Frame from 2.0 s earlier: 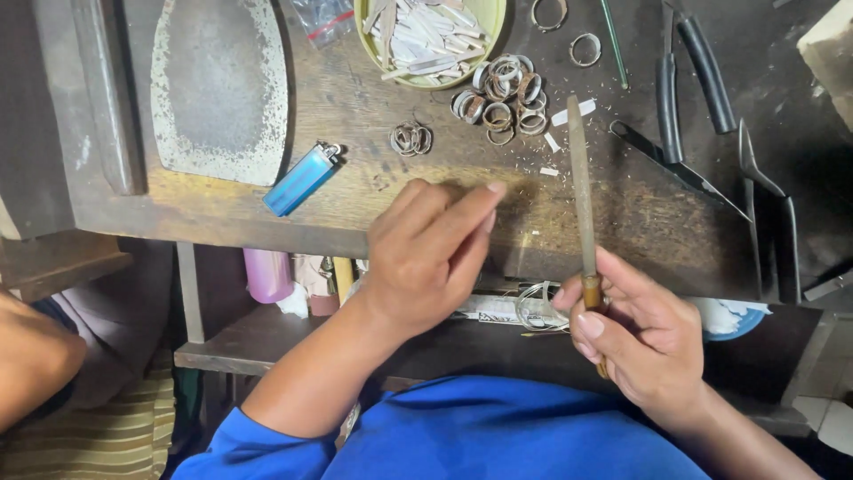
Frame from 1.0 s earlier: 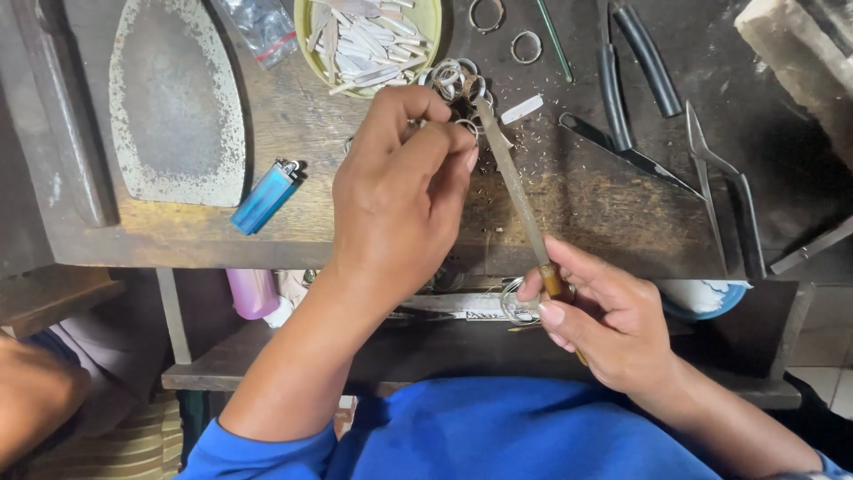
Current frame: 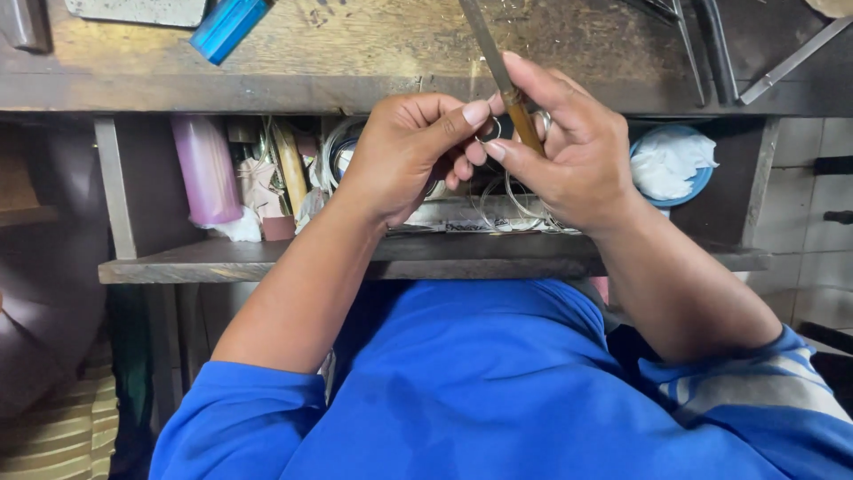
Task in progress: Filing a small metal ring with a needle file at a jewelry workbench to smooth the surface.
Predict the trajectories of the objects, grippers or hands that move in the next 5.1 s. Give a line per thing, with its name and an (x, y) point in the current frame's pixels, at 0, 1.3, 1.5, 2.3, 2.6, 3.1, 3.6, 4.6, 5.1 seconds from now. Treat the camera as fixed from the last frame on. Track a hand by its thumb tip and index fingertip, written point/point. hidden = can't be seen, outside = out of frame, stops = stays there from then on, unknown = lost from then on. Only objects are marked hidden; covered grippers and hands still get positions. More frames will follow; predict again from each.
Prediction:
metal file with amber handle: (501, 77) (512, 24) (509, 25) (500, 30) (496, 34) (494, 37) (516, 30) (514, 28) (449, 38)
small metal ring: (488, 129) (499, 101) (498, 104) (493, 107) (493, 106) (492, 106) (495, 95) (495, 95) (462, 112)
left hand: (483, 109)/(481, 142) (486, 92)/(500, 111) (485, 94)/(503, 107) (485, 96)/(505, 109) (486, 100)/(503, 84) (486, 98)/(500, 87) (482, 90)/(494, 111) (476, 85)/(496, 105) (454, 123)/(464, 127)
right hand: (492, 142)/(513, 59) (505, 127)/(536, 41) (500, 130)/(533, 41) (491, 125)/(525, 42) (492, 126)/(525, 49) (492, 122)/(520, 50) (504, 124)/(536, 31) (503, 119)/(533, 30) (467, 123)/(481, 52)

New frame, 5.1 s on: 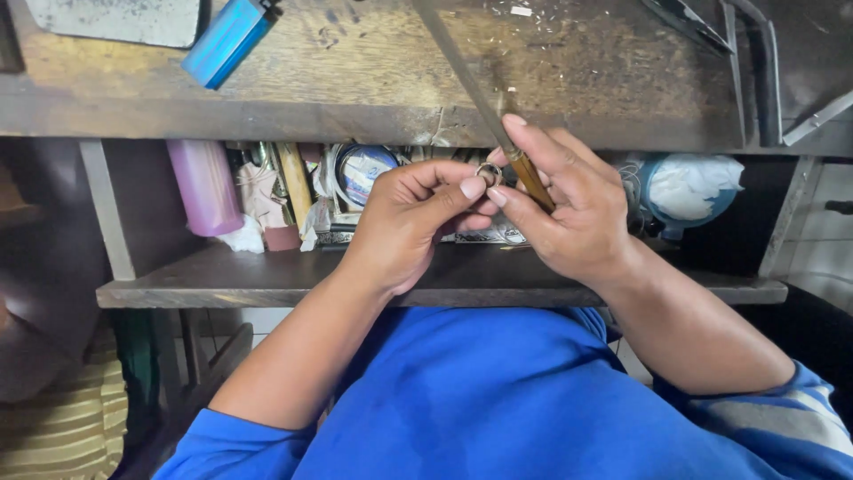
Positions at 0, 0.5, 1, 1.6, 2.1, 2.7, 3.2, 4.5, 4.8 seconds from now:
metal file with amber handle: (480, 100) (506, 108) (508, 177) (505, 175) (510, 180) (476, 161) (465, 159) (490, 176) (462, 164)
small metal ring: (488, 176) (436, 152) (432, 151) (431, 151) (434, 156) (433, 152) (437, 158) (434, 151) (433, 150)
left hand: (479, 186)/(488, 186) (425, 159)/(432, 161) (421, 153)/(432, 160) (419, 151)/(430, 158) (424, 155)/(433, 159) (423, 152)/(432, 158) (427, 156)/(434, 165) (425, 152)/(431, 160) (425, 150)/(430, 158)
right hand: (492, 185)/(516, 125) (547, 189)/(544, 146) (567, 220)/(545, 191) (572, 205)/(547, 184) (582, 206)/(545, 187) (539, 188)/(513, 168) (531, 201)/(507, 166) (549, 212)/(527, 186) (523, 203)/(505, 176)

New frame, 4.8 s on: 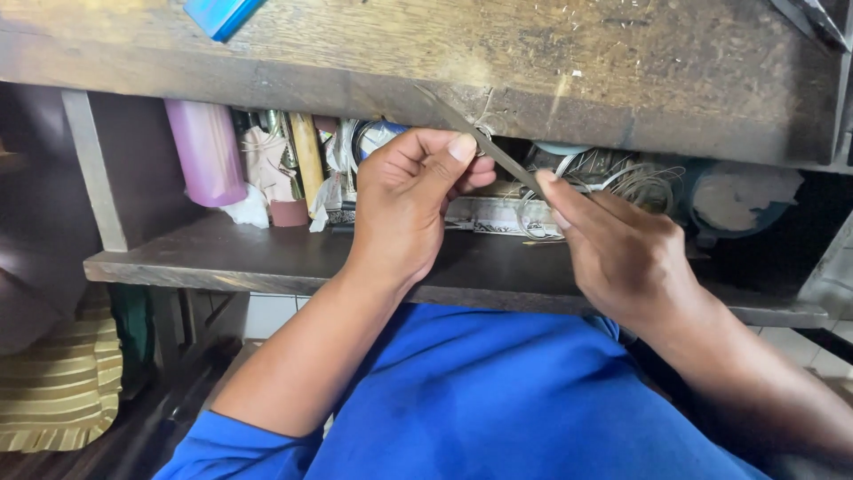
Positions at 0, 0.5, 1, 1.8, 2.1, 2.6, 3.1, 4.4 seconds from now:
metal file with amber handle: (504, 159) (519, 175) (520, 117) (530, 130) (557, 181) (492, 152) (500, 161) (479, 117)
small metal ring: (477, 144) (478, 143) (504, 180) (478, 151) (478, 143) stops
left hand: (468, 143)/(471, 151) (468, 145)/(471, 150) (489, 179)/(504, 185) (471, 158)/(473, 158) (467, 151)/(472, 153) stops
right hand: (567, 209)/(553, 178) (579, 225)/(565, 195) (562, 205)/(567, 156) (571, 211)/(573, 161) (611, 241)/(602, 202) (553, 211)/(543, 177) (567, 218)/(553, 184) (550, 192)/(533, 149)

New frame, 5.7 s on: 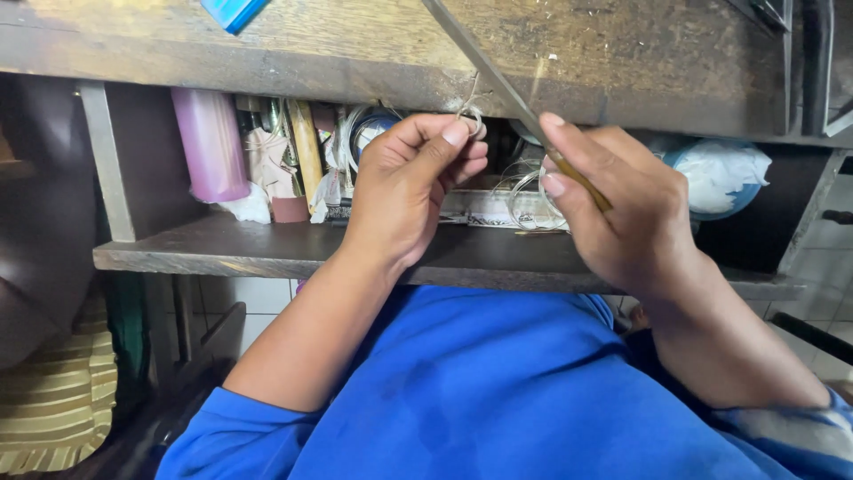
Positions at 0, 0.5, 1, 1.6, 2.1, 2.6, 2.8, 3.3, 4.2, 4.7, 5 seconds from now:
metal file with amber handle: (509, 93) (480, 114) (475, 100) (459, 89) (452, 74) (530, 130) (538, 152) (477, 127) (478, 118) (506, 147) (480, 109)
small metal ring: (469, 124) (467, 116) (468, 115) (516, 167) (503, 157) (467, 116) (465, 114) (464, 112) (467, 114) (467, 125) (474, 121)
left hand: (463, 132)/(467, 135) (460, 120)/(464, 125) (459, 119)/(466, 124) (499, 167)/(506, 179) (488, 158)/(504, 160) (455, 121)/(460, 128) (455, 120)/(460, 126) (454, 115)/(462, 123) (457, 116)/(461, 127) (458, 122)/(463, 128) (459, 124)/(465, 130)
right hand: (550, 172)/(552, 124) (547, 173)/(532, 136) (548, 168)/(530, 132) (517, 174)/(524, 120) (504, 161)/(511, 105) (585, 190)/(574, 154) (597, 201)/(581, 169) (547, 177)/(530, 148) (547, 182)/(532, 144) (571, 203)/(544, 171) (556, 179)/(528, 148)

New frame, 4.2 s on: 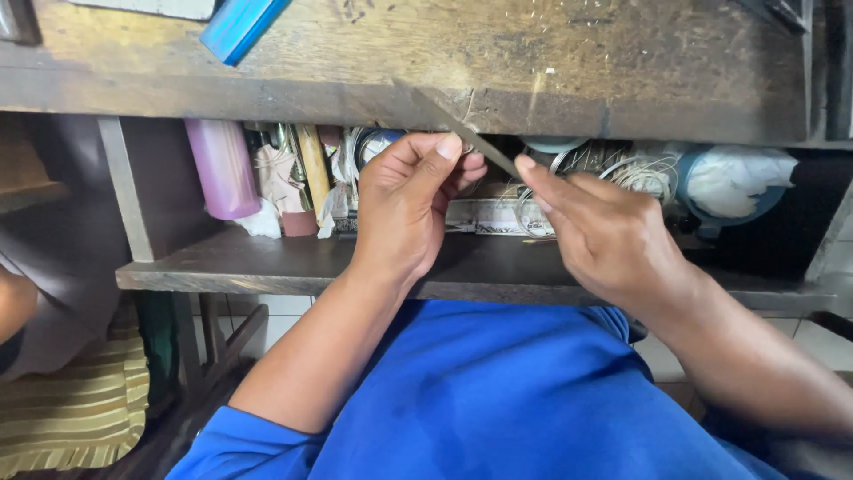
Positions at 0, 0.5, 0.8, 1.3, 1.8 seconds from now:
metal file with amber handle: (477, 141) (505, 171) (477, 135) (497, 126) (621, 233)
small metal ring: (464, 141) (465, 150) (472, 145) (477, 157) (525, 306)
left hand: (454, 144)/(459, 154) (456, 147)/(462, 152) (458, 149)/(464, 154) (463, 158)/(469, 163) (503, 311)/(520, 305)
right hand: (549, 202)/(531, 167) (572, 226)/(544, 195) (557, 202)/(527, 171) (573, 204)/(547, 169) (659, 316)/(658, 263)

